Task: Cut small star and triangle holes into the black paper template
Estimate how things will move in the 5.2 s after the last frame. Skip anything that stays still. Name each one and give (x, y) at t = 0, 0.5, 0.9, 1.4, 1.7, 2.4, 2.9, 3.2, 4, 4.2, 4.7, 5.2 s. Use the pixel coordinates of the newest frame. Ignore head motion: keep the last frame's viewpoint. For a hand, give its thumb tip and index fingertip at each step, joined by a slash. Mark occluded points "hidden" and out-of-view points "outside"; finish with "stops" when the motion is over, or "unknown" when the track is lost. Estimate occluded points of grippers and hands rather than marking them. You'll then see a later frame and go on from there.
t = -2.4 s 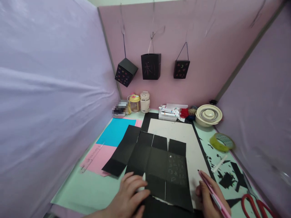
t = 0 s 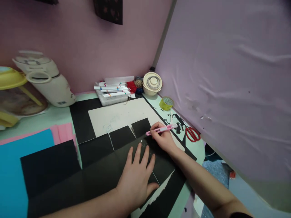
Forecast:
pink craft knife: (161, 129) (162, 133) (161, 134) (160, 134) (160, 135) (160, 135) (157, 137) (159, 139) (159, 142) stops
black paper box template: (105, 180) (106, 182) (108, 182) (109, 181) (109, 181) (110, 181) (109, 178) (110, 178) (112, 177) stops
right hand: (151, 131)/(151, 132) (152, 132)/(153, 135) (151, 133)/(152, 137) (151, 133)/(152, 137) (151, 134)/(152, 137) (150, 134)/(152, 137) (148, 137)/(149, 139) (148, 138)/(149, 139) (149, 138)/(150, 141) stops

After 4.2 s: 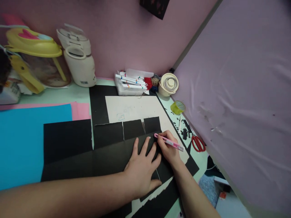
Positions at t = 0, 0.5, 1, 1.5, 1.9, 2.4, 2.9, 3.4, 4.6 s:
pink craft knife: (169, 142) (168, 142) (169, 142) (170, 143) (170, 144) (176, 145) (174, 133) (171, 136) (171, 138)
right hand: (159, 136)/(159, 139) (159, 136)/(159, 139) (159, 136)/(160, 140) (159, 137)/(160, 141) (160, 138)/(160, 142) (165, 136)/(164, 140) (164, 130)/(165, 134) (160, 133)/(162, 137) (159, 134)/(161, 137)

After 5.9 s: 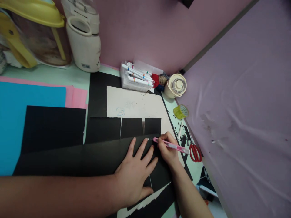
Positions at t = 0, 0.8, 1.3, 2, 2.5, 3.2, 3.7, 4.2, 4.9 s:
pink craft knife: (171, 145) (172, 144) (171, 143) (171, 145) (169, 150) (170, 151) (170, 151) (176, 146) (171, 127)
right hand: (160, 139)/(161, 143) (160, 137)/(161, 142) (159, 137)/(160, 141) (160, 138)/(160, 143) (157, 140)/(159, 144) (158, 141)/(161, 146) (158, 142)/(161, 147) (163, 137)/(165, 140) (161, 133)/(162, 131)

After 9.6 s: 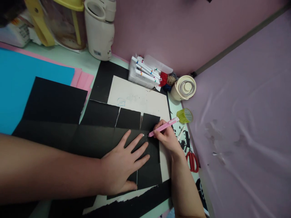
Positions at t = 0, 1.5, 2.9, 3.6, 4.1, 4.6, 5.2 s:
pink craft knife: (163, 127) (164, 127) (164, 126) (168, 138) (169, 137) (167, 138) (166, 144)
right hand: (153, 130)/(157, 130) (153, 130)/(157, 130) (154, 128)/(157, 129) (155, 133)/(156, 132) (157, 132)/(157, 135) (156, 133)/(156, 136) (153, 137)/(153, 138)

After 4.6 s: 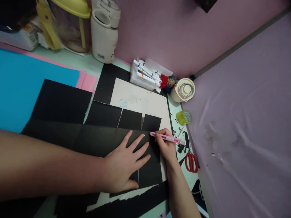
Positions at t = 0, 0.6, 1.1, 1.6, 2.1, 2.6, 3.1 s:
pink craft knife: (167, 138) (166, 144) (166, 144) (167, 145) (168, 145) (167, 143) (167, 143)

